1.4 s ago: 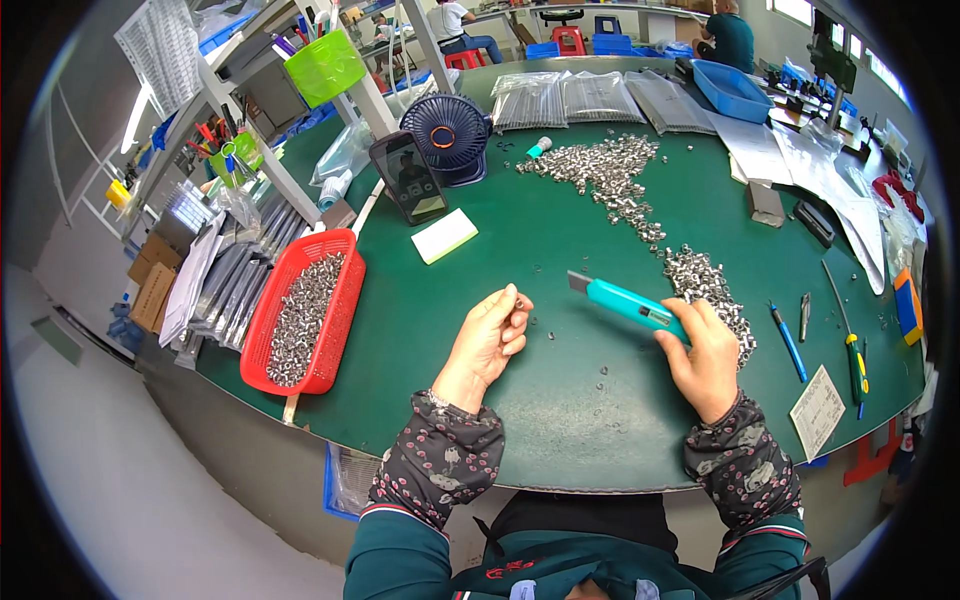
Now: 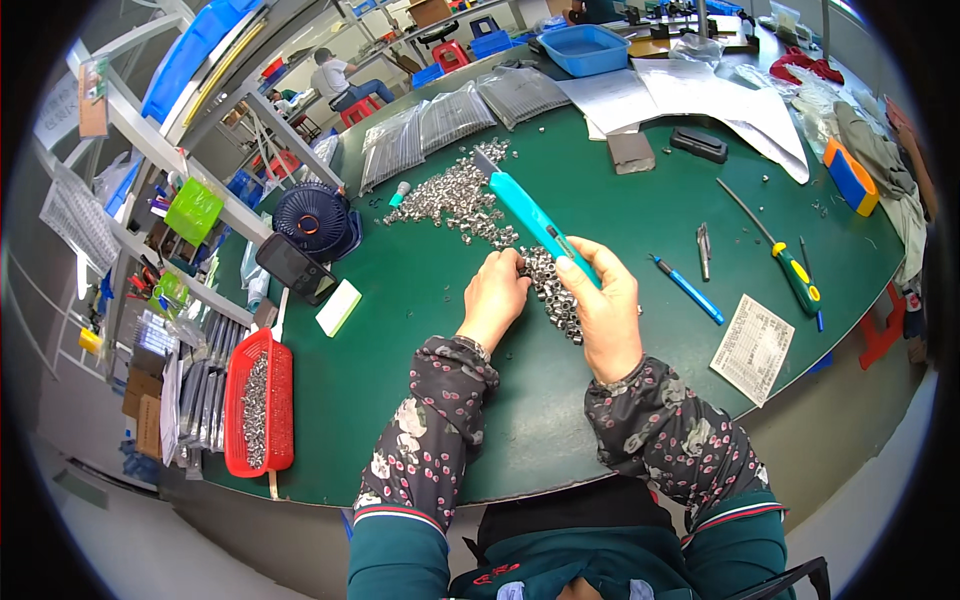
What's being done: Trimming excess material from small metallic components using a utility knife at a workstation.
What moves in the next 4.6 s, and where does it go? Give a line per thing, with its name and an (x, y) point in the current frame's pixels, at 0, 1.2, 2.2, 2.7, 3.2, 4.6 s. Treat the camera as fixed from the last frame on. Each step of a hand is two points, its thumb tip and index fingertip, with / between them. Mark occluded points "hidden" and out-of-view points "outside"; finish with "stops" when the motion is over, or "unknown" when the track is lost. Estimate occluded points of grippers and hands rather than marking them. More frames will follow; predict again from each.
teal utility knife: (537, 222) (479, 343) (481, 335) (481, 338) (478, 338) (480, 347)
left hand: (524, 281)/(515, 269) (387, 337)/(401, 331) (388, 335)/(398, 328) unknown
right hand: (561, 260)/(560, 247) (510, 363)/(515, 339) stops

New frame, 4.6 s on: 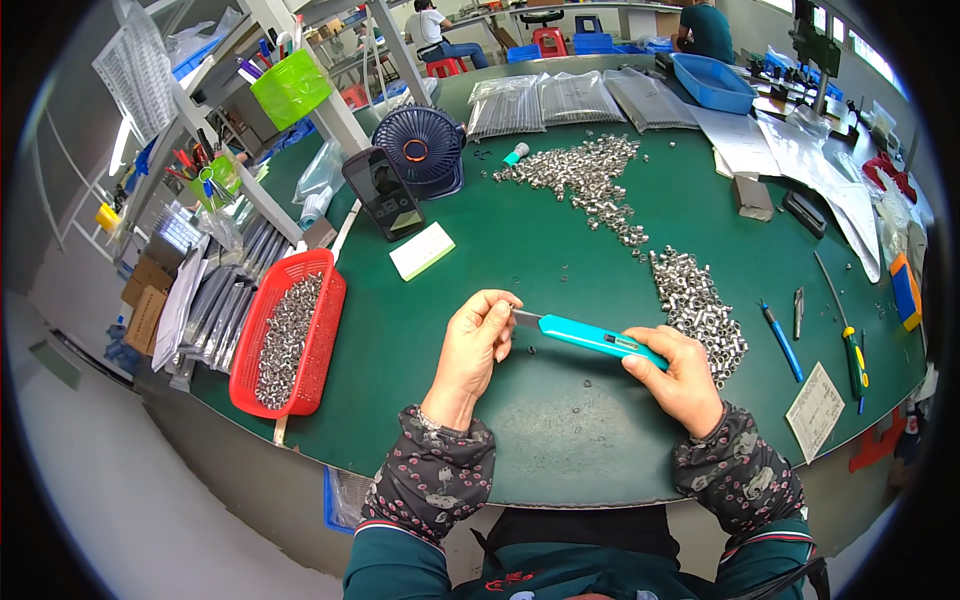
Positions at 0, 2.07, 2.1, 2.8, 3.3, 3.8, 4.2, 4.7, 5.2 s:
teal utility knife: (594, 339) (604, 320) (599, 322) (589, 335) (592, 332) (594, 329) (609, 315) (604, 330) (595, 334)
left hand: (505, 301)/(517, 306) (499, 295)/(504, 293) (502, 298)/(507, 294) (509, 304)/(514, 300) (512, 306)/(520, 302) (512, 306)/(520, 304) (491, 293)/(500, 295) (495, 294)/(502, 292) (508, 298)/(518, 306)
right hand: (626, 365)/(628, 341) (640, 350)/(648, 324) (635, 354)/(644, 328) (628, 359)/(629, 342) (631, 357)/(640, 332) (635, 354)/(645, 326) (647, 344)/(657, 318) (641, 355)/(652, 328) (630, 360)/(640, 330)

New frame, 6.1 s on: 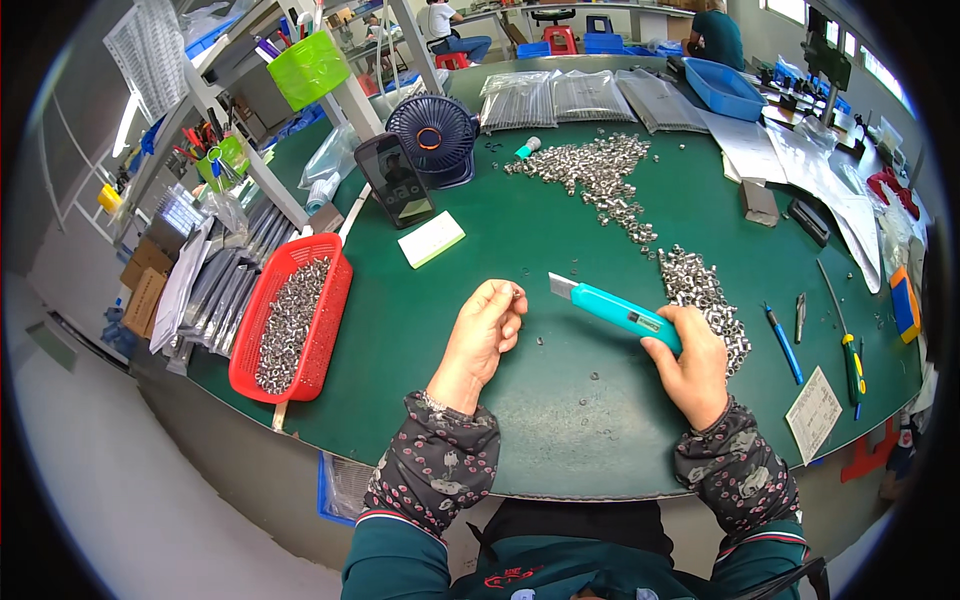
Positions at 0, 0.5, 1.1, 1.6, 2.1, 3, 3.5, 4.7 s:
teal utility knife: (618, 312) (606, 318) (602, 329) (603, 328) (605, 327) (609, 319) (605, 326) (614, 302)
small metal component: (516, 291) (519, 291) (528, 297) (531, 308) (531, 313) (517, 291) stops
left hand: (505, 284)/(517, 296) (510, 289)/(521, 282) (525, 295)/(530, 287) (528, 301)/(532, 307) (523, 298)/(530, 317) (509, 288)/(521, 282) (514, 292)/(524, 286) (514, 288)/(525, 297)
right hand: (650, 341)/(664, 319) (641, 347)/(652, 327) (637, 353)/(642, 336) (643, 352)/(654, 327) (648, 351)/(658, 320) (645, 348)/(656, 324) (641, 351)/(652, 327) (650, 338)/(663, 314)

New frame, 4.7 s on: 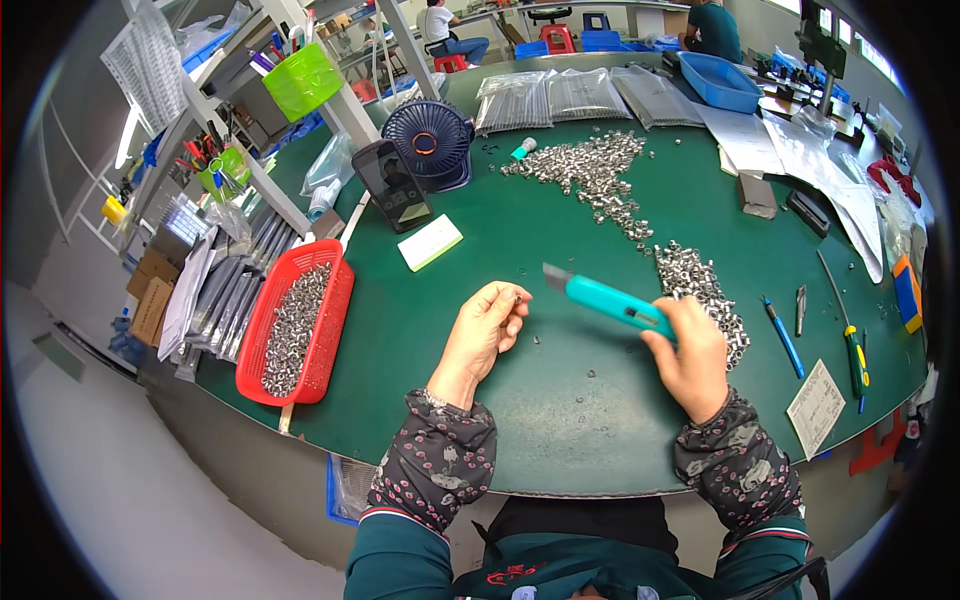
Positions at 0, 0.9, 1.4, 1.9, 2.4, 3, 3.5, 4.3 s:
teal utility knife: (612, 301) (728, 209) (736, 211) (626, 288) (598, 335) stops
small metal component: hidden hidden hidden (534, 301) (518, 302) (525, 310) (525, 316) (524, 327)
left hand: (513, 290)/(524, 298) (462, 279)/(461, 264) (653, 323)/(659, 311) (527, 297)/(530, 294) (508, 297)/(516, 298) (518, 299)/(527, 310) (516, 299)/(526, 317) (521, 301)/(513, 331)
right hand: (649, 338)/(661, 313) (728, 278)/(716, 280) (735, 276)/(720, 280) (653, 321)/(660, 304) (626, 358)/(629, 344) (630, 357)/(641, 333) stops

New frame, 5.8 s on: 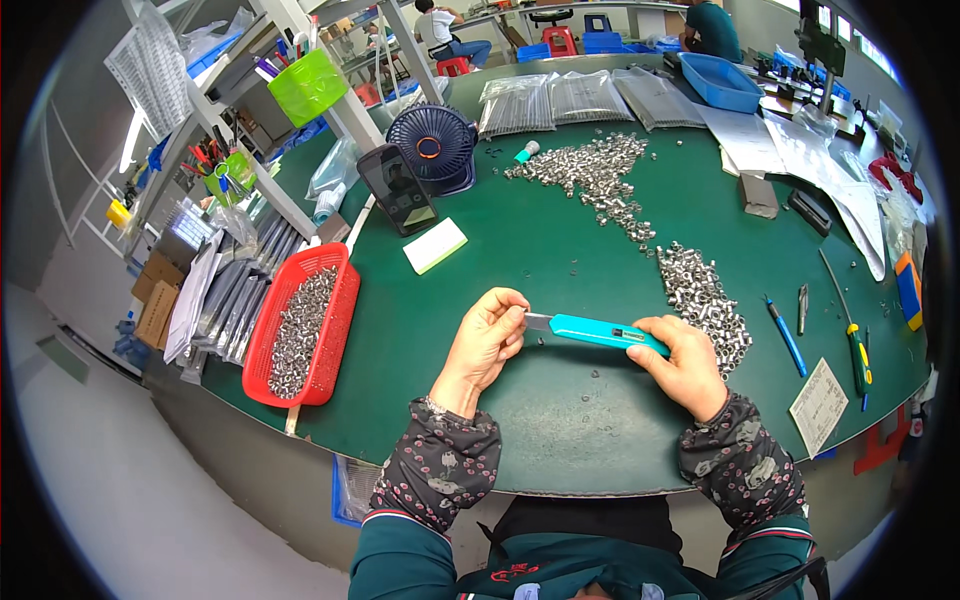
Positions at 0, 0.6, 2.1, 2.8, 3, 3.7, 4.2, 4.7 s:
teal utility knife: (598, 333) (615, 309) (608, 321) (602, 322) (598, 327) (598, 331) (602, 327) (602, 337)
small metal component: (525, 312) (512, 298) (513, 300) (517, 303) (520, 305) (518, 304) (521, 306) (527, 318)
left hand: (516, 307)/(520, 306) (503, 292)/(516, 290) (501, 295)/(518, 304) (508, 298)/(515, 296) (511, 301)/(516, 300) (508, 299)/(517, 302) (513, 297)/(518, 311) (521, 302)/(528, 320)
right hand: (632, 352)/(639, 331) (652, 336)/(665, 308) (646, 344)/(655, 318) (639, 347)/(650, 322) (637, 350)/(648, 325) (633, 353)/(642, 331) (639, 352)/(644, 329) (640, 361)/(643, 339)

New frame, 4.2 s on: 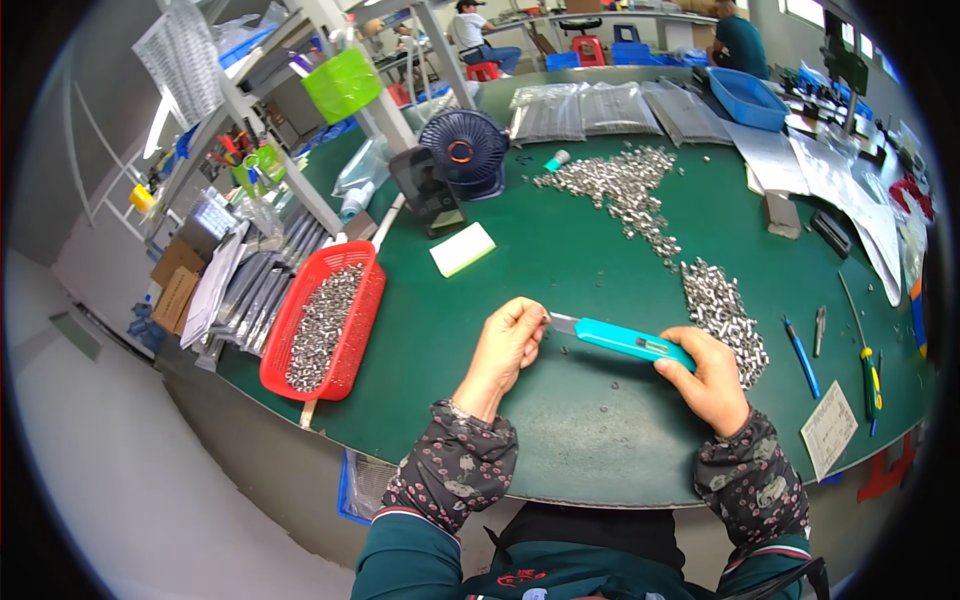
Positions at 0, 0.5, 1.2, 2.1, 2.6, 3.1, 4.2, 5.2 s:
teal utility knife: (624, 340) (624, 350) (643, 319) (822, 266) (748, 232) (620, 347) (614, 354) (629, 339)
left hand: (539, 305)/(543, 320) (547, 311)/(552, 329) (466, 295)/(468, 295) (700, 383)/(705, 367) (654, 354)/(651, 339) (529, 313)/(535, 312) (542, 319)/(549, 329) (528, 309)/(545, 313)
right hand: (659, 367)/(665, 344) (660, 375)/(663, 355) (684, 350)/(692, 326) (793, 284)/(775, 303) (740, 284)/(722, 300) (649, 376)/(650, 351) (650, 376)/(654, 350) (658, 366)/(666, 340)

